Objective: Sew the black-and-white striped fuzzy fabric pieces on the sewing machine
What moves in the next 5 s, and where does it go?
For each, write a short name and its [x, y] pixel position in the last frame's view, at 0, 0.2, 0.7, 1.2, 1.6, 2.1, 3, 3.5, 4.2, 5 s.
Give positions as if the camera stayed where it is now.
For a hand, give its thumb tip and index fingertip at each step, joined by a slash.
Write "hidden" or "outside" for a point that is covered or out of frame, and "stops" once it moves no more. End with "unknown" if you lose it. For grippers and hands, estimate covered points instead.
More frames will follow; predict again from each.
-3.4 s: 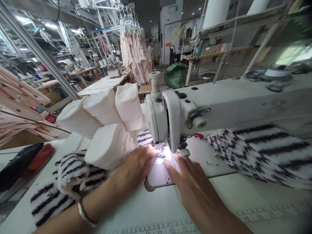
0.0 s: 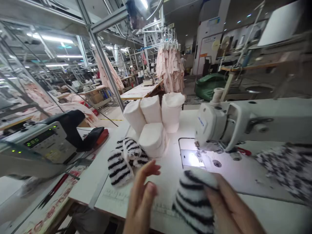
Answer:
black-and-white striped fuzzy piece: [161, 196] [153, 193] [122, 142] stops
black-and-white striped fuzzy piece: hidden hidden hidden outside outside [200, 176] [188, 184] [189, 182] [191, 182] [199, 175]
white lining piece: [151, 135] [151, 135] [153, 135] [182, 157] [183, 172] [184, 193] hidden hidden hidden hidden
left hand: [158, 182]/[160, 174] [139, 165]/[143, 163] [149, 139]/[149, 139] [183, 153]/[179, 155] [306, 192]/outside [202, 167]/[198, 164] [185, 172]/[183, 165] [189, 159]/[186, 161] [190, 158]/[187, 156] [192, 167]/[201, 161]

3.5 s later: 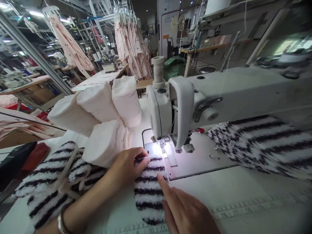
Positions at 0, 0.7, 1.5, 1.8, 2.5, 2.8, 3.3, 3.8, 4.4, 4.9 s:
black-and-white striped fuzzy piece: [150, 189] [152, 189] [161, 175] [161, 176] [159, 173] [160, 172] [157, 163] [149, 146] [150, 152] [151, 157]
left hand: [150, 158]/[148, 161] [151, 157]/[149, 154] [154, 167]/[163, 156] [154, 166]/[164, 157] [159, 187]/[167, 187] [160, 183]/[165, 185] [157, 180]/[167, 178] [151, 163]/[163, 155] [155, 158]/[157, 155] [151, 159]/[156, 158]
right hand: [170, 201]/[157, 177] [167, 195]/[161, 174] [181, 173]/[165, 161] [181, 172]/[163, 157] [190, 217]/[169, 195] [186, 212]/[170, 195] [179, 197]/[166, 182] [178, 176]/[160, 163] [180, 170]/[162, 157] [181, 178]/[162, 163]

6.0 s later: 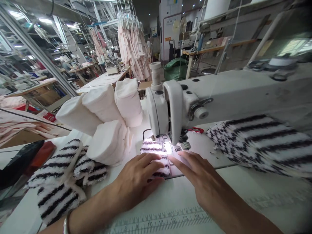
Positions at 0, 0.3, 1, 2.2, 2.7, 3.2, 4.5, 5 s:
black-and-white striped fuzzy piece: [155, 156] [154, 155] [148, 141] [144, 164] [147, 188] [153, 231] outside [51, 174]
left hand: [160, 176]/[167, 168] [160, 178]/[166, 174] [156, 160]/[163, 156] [149, 171]/[149, 173] unknown
right hand: [196, 174]/[168, 159] [197, 192]/[169, 170] [180, 166]/[164, 155] [170, 194]/[168, 187] unknown

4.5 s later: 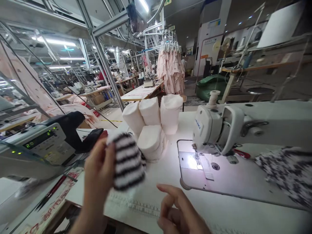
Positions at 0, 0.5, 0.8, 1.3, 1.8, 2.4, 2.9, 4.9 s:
black-and-white striped fuzzy piece: [126, 161] [150, 143] stops
white lining piece: [150, 138] [152, 139] [152, 137] [170, 156] [192, 180] [215, 219] [225, 223] hidden
black-and-white striped fuzzy piece: hidden hidden outside outside [254, 207] outside [249, 194] hidden
black-and-white striped fuzzy piece: hidden hidden hidden hidden hidden outside outside [267, 190]
left hand: [119, 144]/[122, 142] [152, 142]/[150, 144] [157, 128]/[154, 131] outside [238, 190]/[246, 194] [254, 184]/[240, 172] [243, 187]/[250, 187] unknown

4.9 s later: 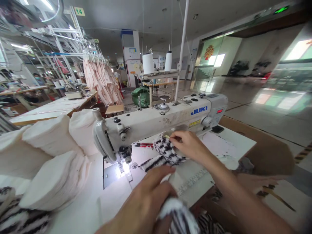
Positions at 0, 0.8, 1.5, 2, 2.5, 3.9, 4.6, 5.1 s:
black-and-white striped fuzzy piece: hidden [181, 165] [167, 209] [119, 216] [116, 215] [114, 212] [116, 192] [112, 193]
pale yellow sheet: [168, 136] [173, 134] [208, 143] hidden hidden hidden hidden hidden
right hand: [167, 137]/[170, 140] [176, 136]/[178, 136] [219, 137]/[220, 138] [129, 202]/[128, 177] [126, 210]/[121, 191] [131, 205]/[124, 191] [129, 185]/[118, 180] [133, 184]/[119, 187]

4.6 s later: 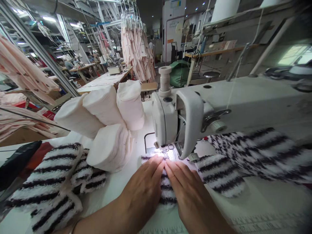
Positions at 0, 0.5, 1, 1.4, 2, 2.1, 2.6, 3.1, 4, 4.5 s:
black-and-white striped fuzzy piece: [165, 182] [161, 182] [162, 183] [160, 180] [156, 165] [155, 162] [150, 152] [151, 158] [155, 170] [158, 167]
left hand: [156, 180]/[170, 163] [155, 187]/[161, 186] [154, 194]/[156, 200] [163, 198]/[169, 201] [157, 180]/[165, 178] [157, 176]/[164, 174] [155, 168]/[163, 164] [154, 164]/[164, 162] [151, 169]/[161, 163] [164, 187]/[170, 176]
right hand: [184, 183]/[166, 168] [187, 182]/[168, 177] [182, 184]/[172, 187] [197, 228]/[172, 204] [181, 201]/[164, 181] [181, 194]/[163, 177] [188, 174]/[167, 165] [177, 189]/[160, 167] [184, 180]/[164, 168] [203, 193]/[176, 173]

